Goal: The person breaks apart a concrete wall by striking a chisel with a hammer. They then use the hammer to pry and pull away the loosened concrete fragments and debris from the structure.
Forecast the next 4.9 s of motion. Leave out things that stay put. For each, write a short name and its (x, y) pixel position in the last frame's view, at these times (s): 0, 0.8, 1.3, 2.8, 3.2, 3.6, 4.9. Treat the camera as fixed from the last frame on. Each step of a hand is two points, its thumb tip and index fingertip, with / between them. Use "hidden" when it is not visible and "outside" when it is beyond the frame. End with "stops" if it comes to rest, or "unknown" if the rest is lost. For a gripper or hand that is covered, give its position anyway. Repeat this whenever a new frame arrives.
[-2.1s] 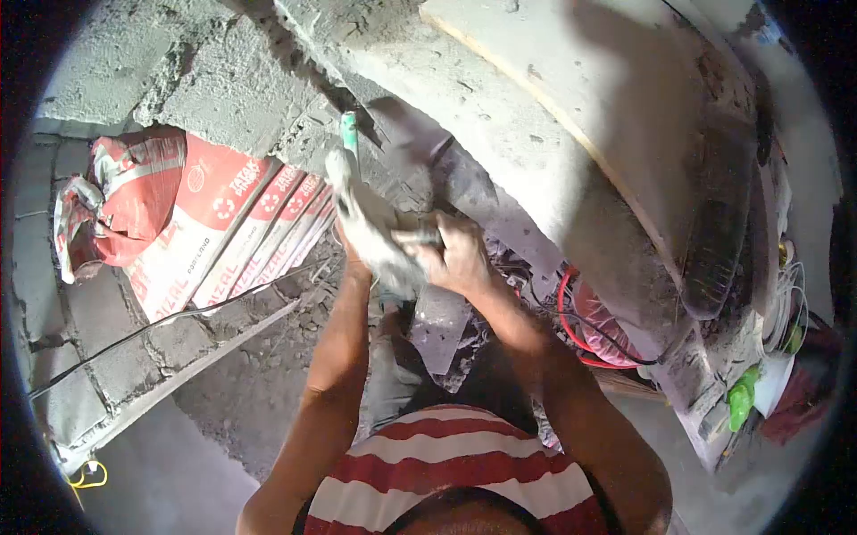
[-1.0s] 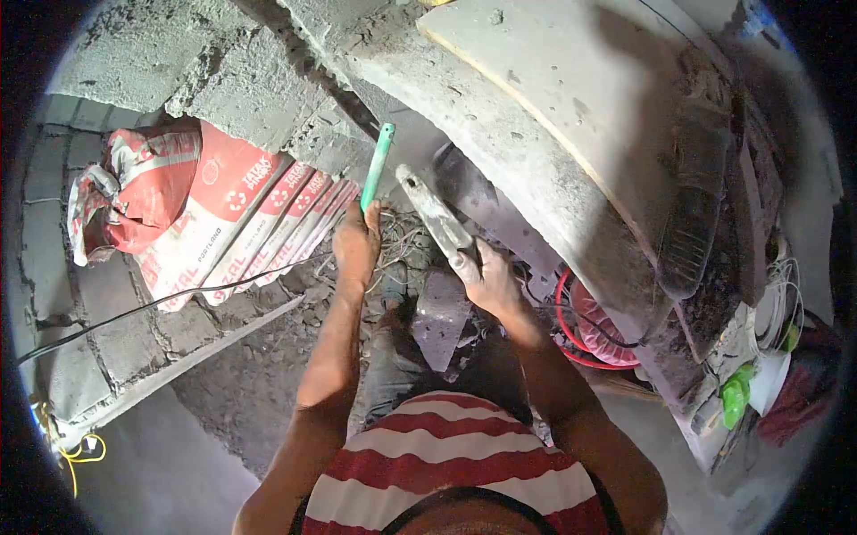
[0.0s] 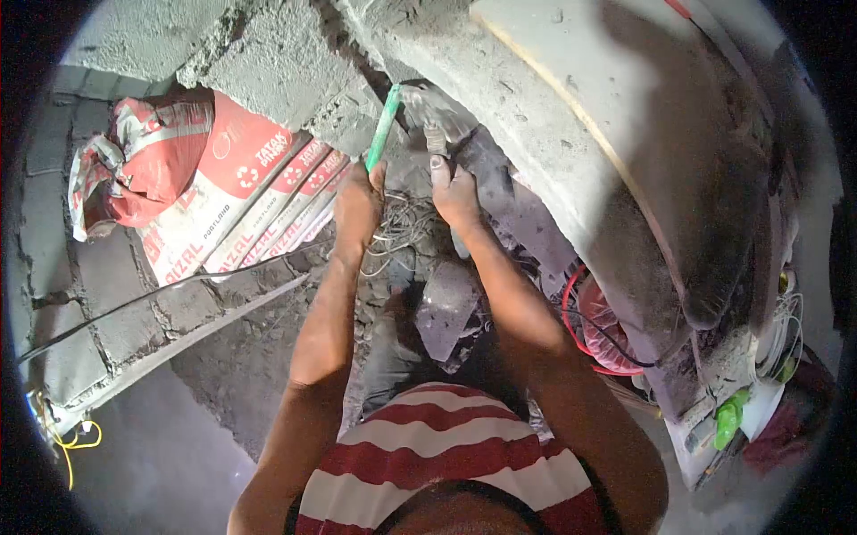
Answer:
green-handled chisel: (380, 135) (397, 185) (404, 142) (384, 131) (407, 171) (388, 139) (382, 139)
claw hammer: (437, 147) (479, 226) (471, 209) (457, 171) (462, 220) (464, 214) (423, 148)
left hand: (381, 162)/(368, 170) (389, 205)/(379, 205) (397, 170)/(388, 178) (381, 159)/(382, 179) (400, 189)/(389, 189) (385, 166)/(379, 173) (383, 159)/(381, 169)
right hand: (431, 163)/(438, 161) (479, 236)/(478, 242) (467, 229)/(468, 224) (433, 180)/(441, 172) (459, 226)/(463, 224) (461, 230)/(460, 224) (420, 169)/(444, 158)

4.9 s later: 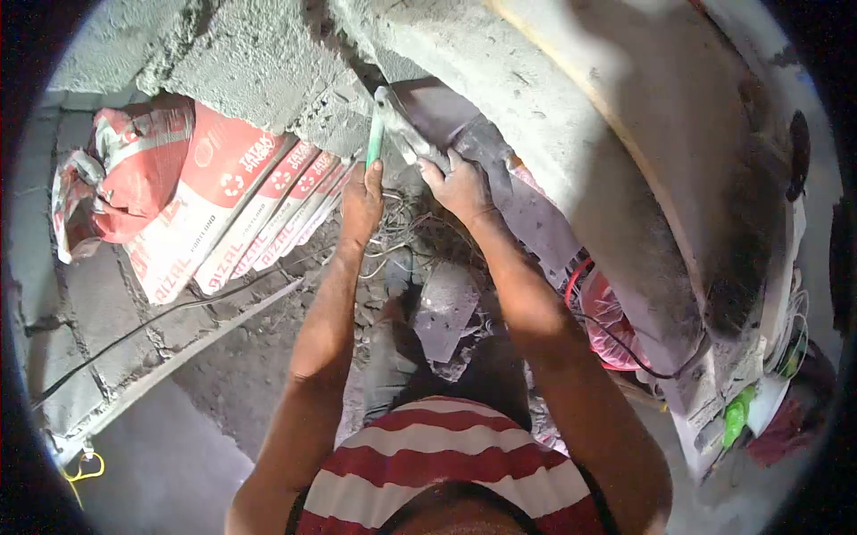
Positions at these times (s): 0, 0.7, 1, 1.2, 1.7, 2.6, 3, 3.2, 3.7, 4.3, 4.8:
green-handled chisel: (375, 138) (385, 149) (388, 153) (404, 166) (387, 144) (380, 133) (403, 185) (400, 189) (366, 131) (375, 171) (365, 128)
claw hammer: (420, 147) (423, 219) (459, 179) (472, 234) (466, 210) (451, 192) (463, 218) (470, 229) (482, 199) (449, 220) (468, 196)
left hand: (376, 160)/(375, 171) (377, 170)/(377, 163) (388, 166)/(374, 173) (407, 181)/(390, 181) (389, 169)/(377, 176) (384, 161)/(382, 166) (396, 201)/(385, 189) (403, 214)/(393, 210) (370, 165)/(355, 157) (374, 190)/(363, 181) (362, 161)/(350, 162)
right hand: (418, 171)/(443, 157) (426, 192)/(439, 173) (450, 190)/(465, 196) (469, 253)/(485, 241) (466, 229)/(471, 219) (420, 187)/(446, 165) (455, 225)/(472, 222) (470, 245)/(482, 244) (480, 233)/(484, 227) (451, 233)/(462, 215) (460, 220)/(470, 202)

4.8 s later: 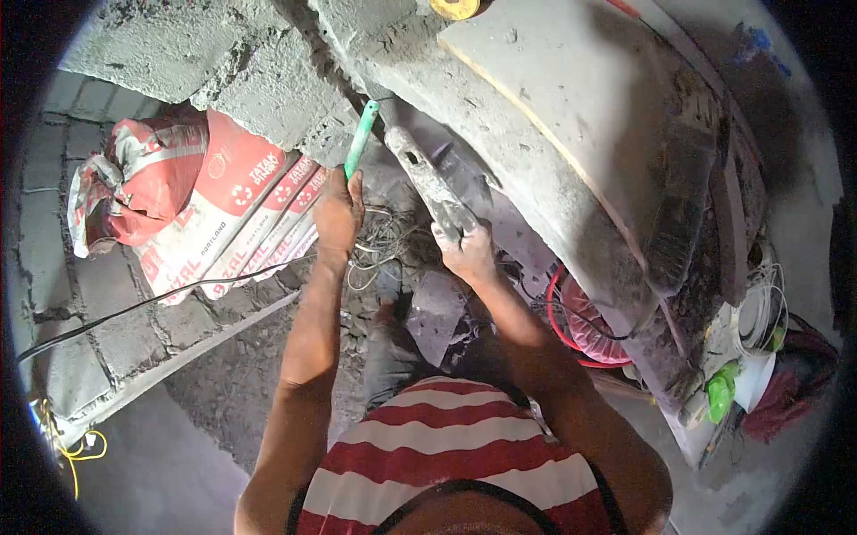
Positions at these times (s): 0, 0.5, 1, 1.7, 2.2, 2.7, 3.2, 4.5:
green-handled chisel: (358, 146) (379, 175) (356, 152) (366, 153) (377, 175) (383, 155) (380, 156) (389, 150)
claw hammer: (439, 197) (444, 171) (429, 184) (428, 207) (447, 228) (458, 245) (432, 229) (428, 216)
left hand: (356, 172)/(346, 174) (371, 197)/(359, 185) (357, 178)/(345, 176) (374, 167)/(367, 174) (365, 201)/(357, 200) (373, 177)/(368, 175) (372, 178)/(365, 179) (388, 173)/(379, 180)
right hand: (433, 215)/(442, 202) (431, 193)/(447, 168) (425, 203)/(440, 193) (425, 227)/(435, 217) (444, 247)/(449, 247) (458, 229)/(444, 243) (418, 220)/(420, 230) (406, 199)/(399, 204)

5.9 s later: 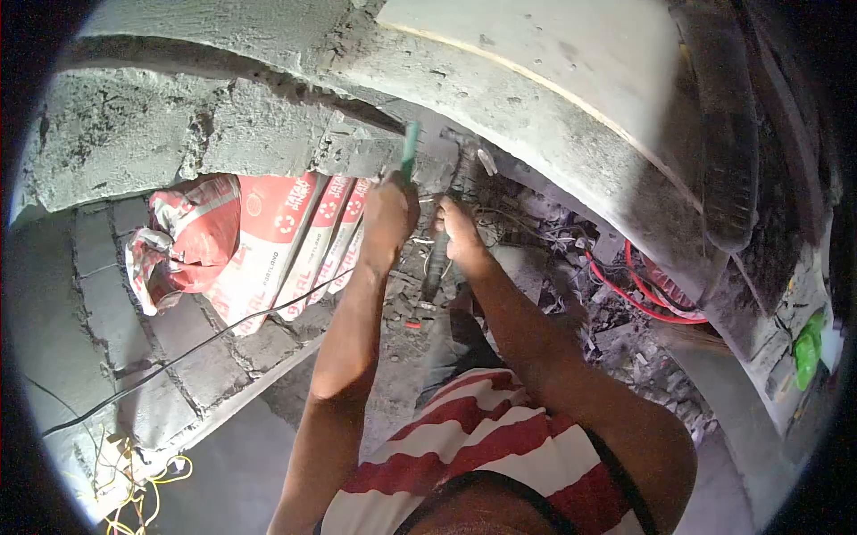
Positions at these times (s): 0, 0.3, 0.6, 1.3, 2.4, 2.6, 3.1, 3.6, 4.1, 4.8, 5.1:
green-handled chisel: (408, 158) (413, 185) (382, 159) (354, 137) (367, 137) (365, 138) (357, 134) (368, 132) (442, 214) (375, 154) (374, 157)
claw hammer: (457, 189) (486, 229) (490, 231) (393, 175) (422, 133) (430, 131) (409, 129) (413, 137) (523, 239) (483, 176) (452, 166)
left hand: (410, 182)/(402, 182) (406, 210)/(402, 209) (384, 182)/(385, 189) (357, 160)/(378, 164) (370, 154)/(381, 170) (367, 154)/(383, 173) (367, 157)/(388, 174) (381, 156)/(399, 170) (445, 228)/(441, 234) (383, 176)/(376, 182) (381, 177)/(373, 181)
right hand: (440, 193)/(440, 201) (477, 241)/(480, 256) (485, 262)/(491, 266) (413, 193)/(421, 173) (417, 160)/(440, 145) (418, 171)/(435, 149) (406, 155)/(437, 144) (411, 159)/(443, 140) (524, 258)/(530, 251) (489, 201)/(493, 217) (451, 198)/(452, 179)

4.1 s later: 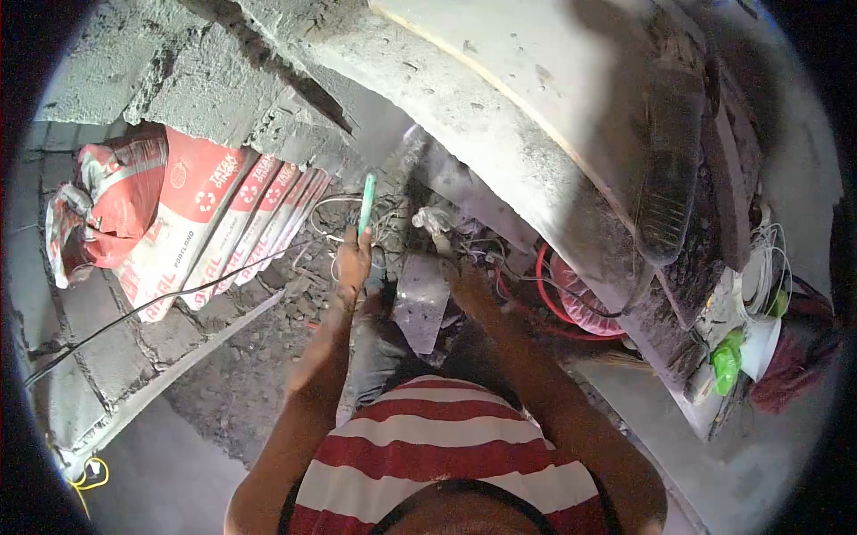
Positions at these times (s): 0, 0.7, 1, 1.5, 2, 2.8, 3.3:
green-handled chisel: (366, 211) (316, 138) (314, 141) (312, 141) (342, 153) (308, 143) (312, 137)
claw hammer: (443, 245) (419, 177) (394, 161) (390, 170) (398, 169) (354, 146) (378, 172)
left hand: (368, 225)/(362, 232) (320, 162)/(311, 167) (317, 163)/(307, 166) (315, 164)/(305, 163) (344, 174)/(348, 187) (314, 158)/(311, 167) (320, 152)/(311, 158)
right hand: (443, 263)/(449, 257) (421, 202)/(422, 218) (388, 193)/(391, 174) (373, 181)/(385, 163) (397, 190)/(406, 191) (365, 167)/(385, 152) (377, 188)/(395, 184)

